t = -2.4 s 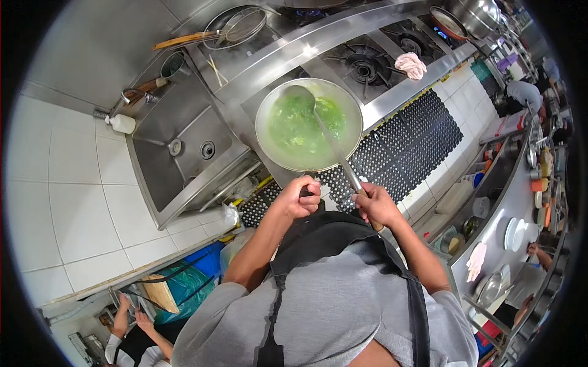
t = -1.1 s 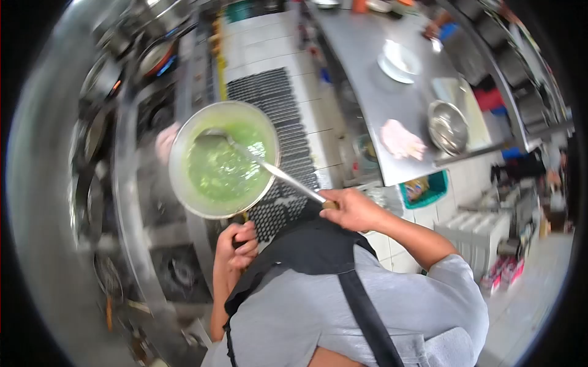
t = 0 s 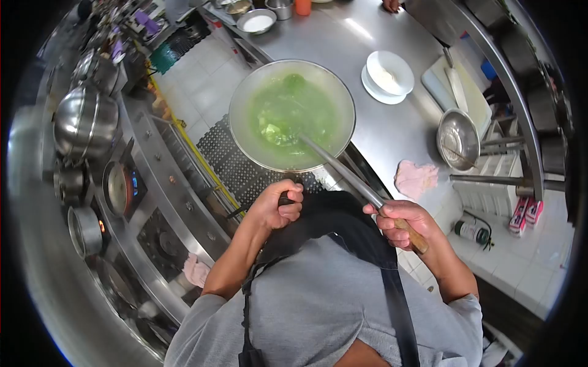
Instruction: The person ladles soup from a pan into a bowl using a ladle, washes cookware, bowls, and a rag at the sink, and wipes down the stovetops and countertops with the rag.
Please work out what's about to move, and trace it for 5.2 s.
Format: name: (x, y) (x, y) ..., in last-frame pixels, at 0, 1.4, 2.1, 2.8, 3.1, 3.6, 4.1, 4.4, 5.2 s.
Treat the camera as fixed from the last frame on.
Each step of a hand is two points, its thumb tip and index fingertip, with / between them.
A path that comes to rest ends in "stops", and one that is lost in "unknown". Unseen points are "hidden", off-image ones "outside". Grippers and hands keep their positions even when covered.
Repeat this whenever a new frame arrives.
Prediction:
metal pan with black handle: (292, 116) (338, 47) (351, 38) (365, 28) (366, 28) (369, 24) (377, 24) (380, 26) (371, 39)
long steel ladle with wooden handle: (342, 170) (440, 102) (379, 71) (382, 72) (386, 68) (389, 62) (409, 96) (421, 77) (400, 93)
left hand: (296, 189)/(295, 189) (329, 103)/(331, 105) (337, 92)/(340, 95) (356, 81)/(353, 83) (357, 78)/(354, 81) (359, 76)/(357, 79) (368, 77)/(365, 79) (371, 80)/(368, 82) (365, 86)/(362, 90)
right hand: (388, 208)/(370, 210) (462, 138)/(449, 140) (419, 151)/(420, 129) (412, 143)/(412, 123) (413, 140)/(413, 122) (416, 139)/(417, 120) (432, 165)/(436, 147) (435, 150)/(442, 132) (421, 171)/(415, 155)

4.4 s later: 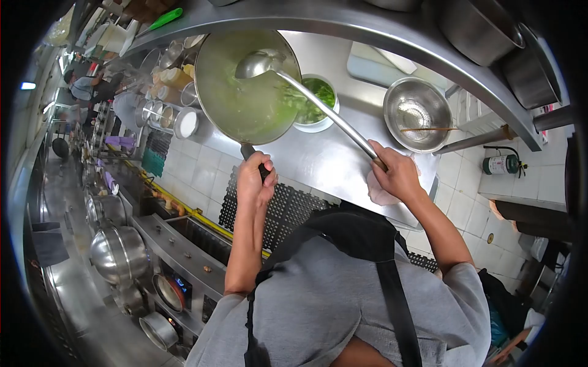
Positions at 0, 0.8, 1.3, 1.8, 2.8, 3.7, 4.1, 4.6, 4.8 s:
metal pan with black handle: (247, 86) (243, 113) (249, 250) (286, 350) outside outside outside outside outside
long steel ladle with wooden handle: (317, 103) (300, 143) (281, 266) (278, 360) outside outside outside outside outside
left hand: (265, 155)/(265, 157) (259, 170)/(259, 176) (280, 292)/(282, 290) (325, 353)/(329, 356) outside (400, 363)/(402, 359) (403, 366)/(404, 363) outside outside
right hand: (376, 166)/(372, 143) (360, 206)/(352, 189) (336, 282)/(327, 282) (331, 351)/(324, 346) outside outside outside outside outside

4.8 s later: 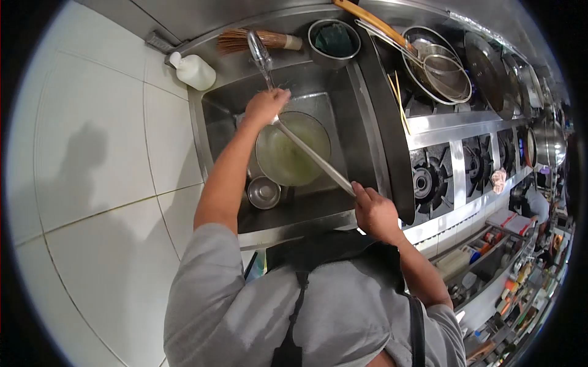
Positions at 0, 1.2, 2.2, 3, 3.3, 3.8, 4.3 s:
long steel ladle with wooden handle: (311, 153) (325, 150) (329, 142) (329, 137) (324, 137) (324, 151) (321, 162)
left hand: (287, 95)/(282, 94) (307, 113)/(293, 117) (277, 82)/(282, 86) (283, 68)/(287, 76) (266, 95)/(273, 92) (289, 111)/(294, 118) (273, 99)/(273, 94)
right hand: (361, 204)/(358, 184) (360, 200)/(358, 178) (381, 200)/(374, 179) (386, 199)/(380, 179) (368, 198)/(365, 176) (343, 184)/(325, 187) (350, 196)/(332, 199)

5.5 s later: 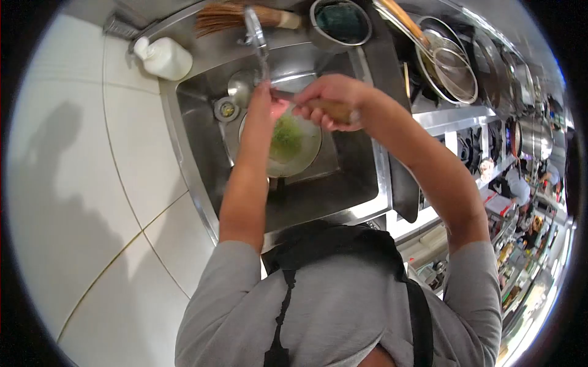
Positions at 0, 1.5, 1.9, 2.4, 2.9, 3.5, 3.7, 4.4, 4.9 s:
long steel ladle with wooden handle: (287, 96) (456, 187) (458, 172) stops
pink rag: (486, 169) (486, 169) (486, 169) (484, 166) (461, 149) (397, 152) (395, 213) (395, 143) (395, 218)
left hand: (261, 76)/(270, 83) (282, 185)/(274, 180) (263, 218)/(255, 211) (254, 250)/(243, 245) (269, 228)/(257, 221) (269, 228)/(260, 220) (271, 222)/(263, 213) (267, 230)/(260, 221) (273, 225)/(268, 218)
right hand: (298, 106)/(296, 114) (445, 234)/(452, 228) (469, 200)/(479, 197) (480, 171)/(481, 170) (468, 149)/(473, 142) (396, 162)/(396, 150) (396, 228)/(393, 222) (399, 154)/(397, 146) (402, 224)/(401, 216)

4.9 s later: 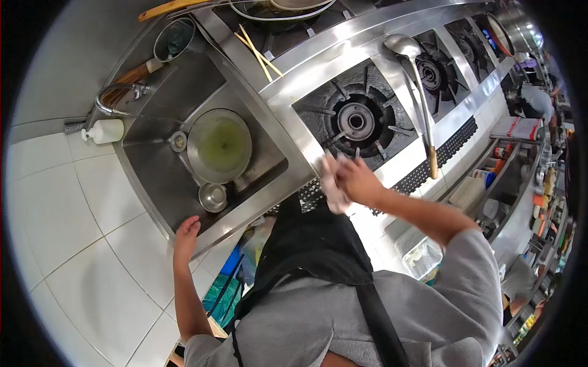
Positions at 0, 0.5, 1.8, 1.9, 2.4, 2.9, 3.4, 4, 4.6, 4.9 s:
long steel ladle with wooden handle: (422, 97) (422, 97) (414, 100) (418, 97) (465, 66) stops
pink rag: (334, 185) (375, 68) (420, 144) (423, 142) (469, 100) (448, 47) (421, 66) (428, 127) stops
small steel bowl: (213, 197) (213, 197) (213, 197) (213, 197) (213, 197) (213, 197) (213, 197) (213, 197) (215, 196) (196, 201)
left hand: (198, 223)/(198, 219) (202, 217)/(202, 211) (201, 200)/(202, 195) (199, 195)/(200, 190) (232, 206)/(227, 200) (275, 243)/(267, 239) (273, 279)/(264, 272) (178, 194)/(180, 193) (205, 190)/(204, 187) (186, 193)/(187, 194)
right hand: (344, 190)/(340, 180) (377, 78)/(382, 70) (420, 155)/(432, 151) (423, 153)/(436, 151) (471, 109)/(479, 107) (459, 52)/(463, 43) (405, 88)/(403, 80) (451, 135)/(453, 124) (460, 173)/(468, 163) (439, 136)/(443, 118)

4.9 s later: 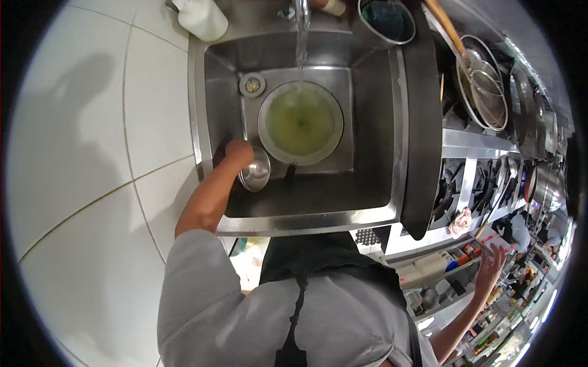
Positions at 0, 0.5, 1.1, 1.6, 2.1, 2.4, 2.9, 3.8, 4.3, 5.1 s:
small steel bowl: (254, 169) (295, 117) (298, 78) (301, 75) (295, 72) (333, 110) (337, 115) (344, 153) (335, 124) (330, 130)
small steel bowl: hidden hidden (296, 103) (296, 103) (311, 125) (309, 107) (307, 69) (343, 151) (332, 123) (328, 132)
small steel bowl: hidden hidden hidden hidden hidden hidden (304, 108) (291, 115) (310, 85) (330, 128)
small steel bowl: hidden hidden hidden hidden hidden hidden hidden hidden (310, 103) (310, 118)
left hand: (247, 152)/(244, 153) (279, 117)/(278, 104) (290, 49)/(296, 57) (283, 60)/(293, 59) (305, 140)/(304, 135) (313, 102)/(307, 108) (310, 91)/(308, 87) (306, 130)/(298, 127) (312, 78)/(312, 78) (296, 124)/(300, 108)
right hand: (487, 253)/(492, 246) (373, 142)/(371, 122) (302, 67)/(300, 71) (285, 56)/(291, 61) (302, 60)/(307, 65) (338, 102)/(340, 103) (351, 116)/(352, 113) (353, 149)/(346, 137) (353, 122)/(354, 122) (340, 140)/(341, 139)

